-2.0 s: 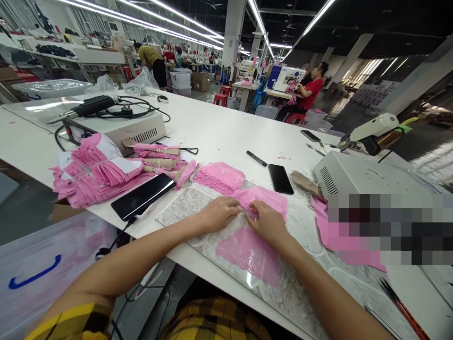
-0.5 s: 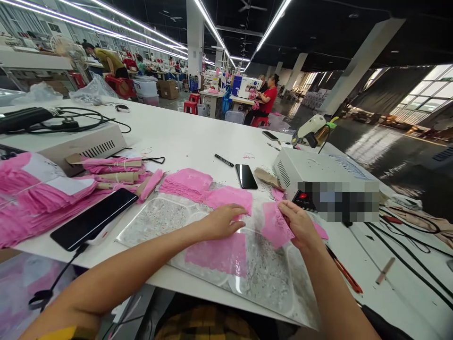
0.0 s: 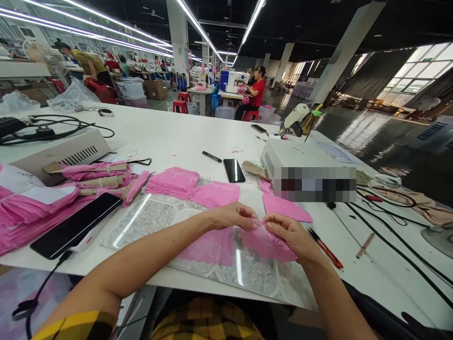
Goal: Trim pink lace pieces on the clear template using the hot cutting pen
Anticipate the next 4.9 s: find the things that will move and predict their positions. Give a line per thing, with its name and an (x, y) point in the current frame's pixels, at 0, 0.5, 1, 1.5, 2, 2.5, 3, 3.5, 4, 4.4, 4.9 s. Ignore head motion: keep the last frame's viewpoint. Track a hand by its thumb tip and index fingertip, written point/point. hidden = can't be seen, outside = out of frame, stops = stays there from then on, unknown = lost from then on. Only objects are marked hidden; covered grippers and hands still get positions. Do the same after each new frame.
pink lace piece: (268, 243) (262, 234) (273, 248) (278, 237) (276, 249) (277, 237) (273, 250) (271, 256) stops
plain pink fabric panel: (285, 209) (285, 209) (285, 209) (285, 209) (285, 209) (285, 209) (285, 209) (285, 209) (285, 209) (302, 203) (295, 203)
left hand: (262, 231)/(259, 227) (266, 213)/(266, 213) (274, 216)/(279, 216) (293, 220)/(307, 222) (268, 275)/(262, 253) (260, 235)/(258, 238) (257, 267)/(266, 262) (267, 222)/(268, 224) (280, 218)/(277, 209) (276, 217)/(276, 212) (279, 218)/(276, 214)
right hand: (265, 223)/(263, 225) (270, 239)/(263, 234) (279, 253)/(276, 259) (262, 262)/(257, 276) (300, 255)/(290, 245) (298, 251)/(292, 246) (298, 267)/(290, 269) (306, 250)/(301, 244) (310, 236)/(302, 230) (296, 222)/(286, 213) (303, 210)/(299, 211)

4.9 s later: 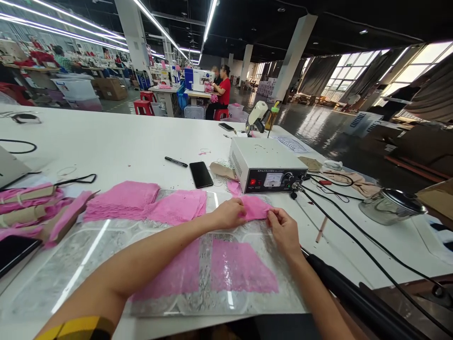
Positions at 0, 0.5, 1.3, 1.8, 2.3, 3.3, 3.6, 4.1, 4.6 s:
plain pink fabric panel: (256, 208) (260, 208) (244, 263) (238, 259) stops
left hand: (247, 222)/(244, 218) (250, 216)/(249, 217) (232, 271)/(225, 278) (231, 280)/(229, 280) (233, 287)/(231, 283) (228, 289)/(224, 290) (229, 289)/(225, 289) (229, 284)/(225, 289) (227, 284)/(224, 290)
right hand: (267, 210)/(265, 211) (272, 214)/(272, 215) (263, 285)/(259, 275) (247, 277)/(247, 291) (246, 279)/(252, 294) (246, 289)/(246, 296) (246, 284)/(250, 297) stops

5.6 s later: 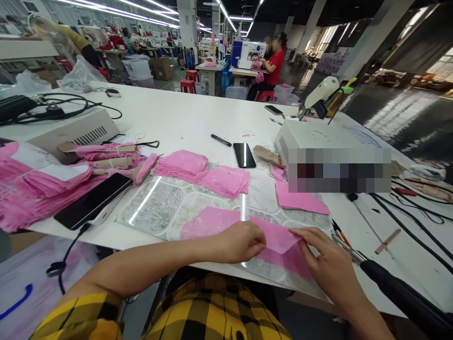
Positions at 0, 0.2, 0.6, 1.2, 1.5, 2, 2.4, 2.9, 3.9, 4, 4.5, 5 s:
plain pink fabric panel: (276, 236) (256, 237) (219, 227) (219, 227) (219, 228) (207, 219) stops
plain pink fabric panel: (289, 260) (289, 260) (289, 260) (289, 260) (289, 260) (289, 260) (286, 239) (282, 240) stops
black hot cutting pen: (407, 297) (407, 297) (407, 297) (407, 297) (407, 297) (407, 297) (407, 297) (407, 297) (407, 297) (407, 297) (407, 297) outside
left hand: (261, 246)/(262, 252) (254, 214)/(256, 231) (225, 206)/(223, 217) (210, 216)/(203, 224) (209, 217)/(203, 223) (231, 236)/(241, 236) (258, 257)/(277, 243) (258, 259)/(276, 244) (261, 256)/(275, 242) (262, 255)/(276, 240) (261, 252)/(276, 239) (286, 282)/(303, 264)
right hand: (300, 237)/(287, 230) (267, 221)/(256, 221) (224, 217)/(213, 216) (246, 215)/(243, 218) (242, 217)/(240, 217) (308, 242)/(304, 243) (327, 264)/(320, 267) (311, 257)/(312, 268) (315, 254)/(316, 265) (315, 255)/(316, 264) (326, 258)/(320, 262) (404, 286)/(439, 289)

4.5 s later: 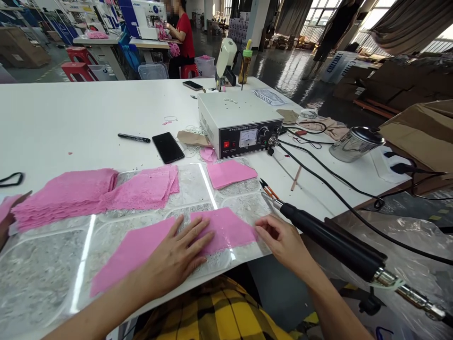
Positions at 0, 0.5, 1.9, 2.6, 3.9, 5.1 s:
black hot cutting pen: (331, 241) (337, 239) (348, 241) (349, 242) (286, 251) (238, 260)
left hand: (205, 255)/(216, 232) (233, 271)/(242, 245) (244, 269)/(249, 241) (244, 271)/(249, 242) (178, 255)/(202, 243) (183, 256)/(203, 245)
right hand: (258, 227)/(256, 231) (306, 222)/(324, 209) (336, 230)/(331, 224) (336, 234)/(332, 228) (297, 243)/(288, 233) (237, 251)/(235, 244)

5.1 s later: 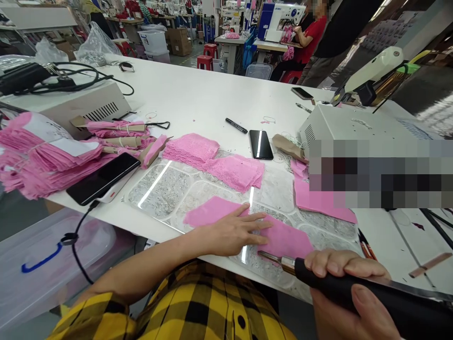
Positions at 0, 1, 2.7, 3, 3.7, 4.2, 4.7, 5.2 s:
black hot cutting pen: (368, 298) (332, 281) hidden hidden (215, 229) (214, 227) (212, 227) (230, 224)
left hand: (247, 238)/(267, 243) (217, 240)/(231, 232) (209, 239)/(221, 223) (168, 215)/(192, 215) (172, 219)/(194, 220) (173, 220)/(194, 219) (174, 220)/(194, 219) (170, 217)/(192, 217)
right hand: (354, 285)/(351, 276) (325, 276)/(319, 261) unknown

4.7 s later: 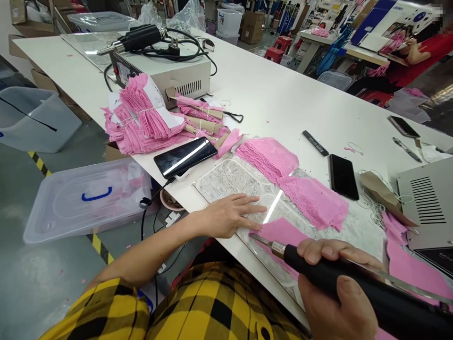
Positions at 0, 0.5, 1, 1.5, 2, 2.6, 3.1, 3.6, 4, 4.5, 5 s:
black hot cutting pen: (362, 288) (408, 306) outside outside outside outside outside (434, 274) (435, 276) (422, 275) (402, 270)
left hand: (237, 221)/(260, 230) (236, 217)/(260, 228) (285, 251)/(306, 254) (295, 260)/(318, 261) (291, 261)/(317, 265) (297, 265)/(320, 268) (259, 243)/(274, 240) (252, 243)/(266, 239) (252, 244)/(265, 239) (251, 244)/(265, 238) (244, 247)/(261, 242)
right hand: (339, 272)/(345, 260) (363, 269)/(370, 263) outside outside outside outside (405, 251)/(414, 248) (375, 235)/(385, 236) (381, 242)/(389, 242) (369, 240)/(375, 240) (363, 244)/(369, 239)

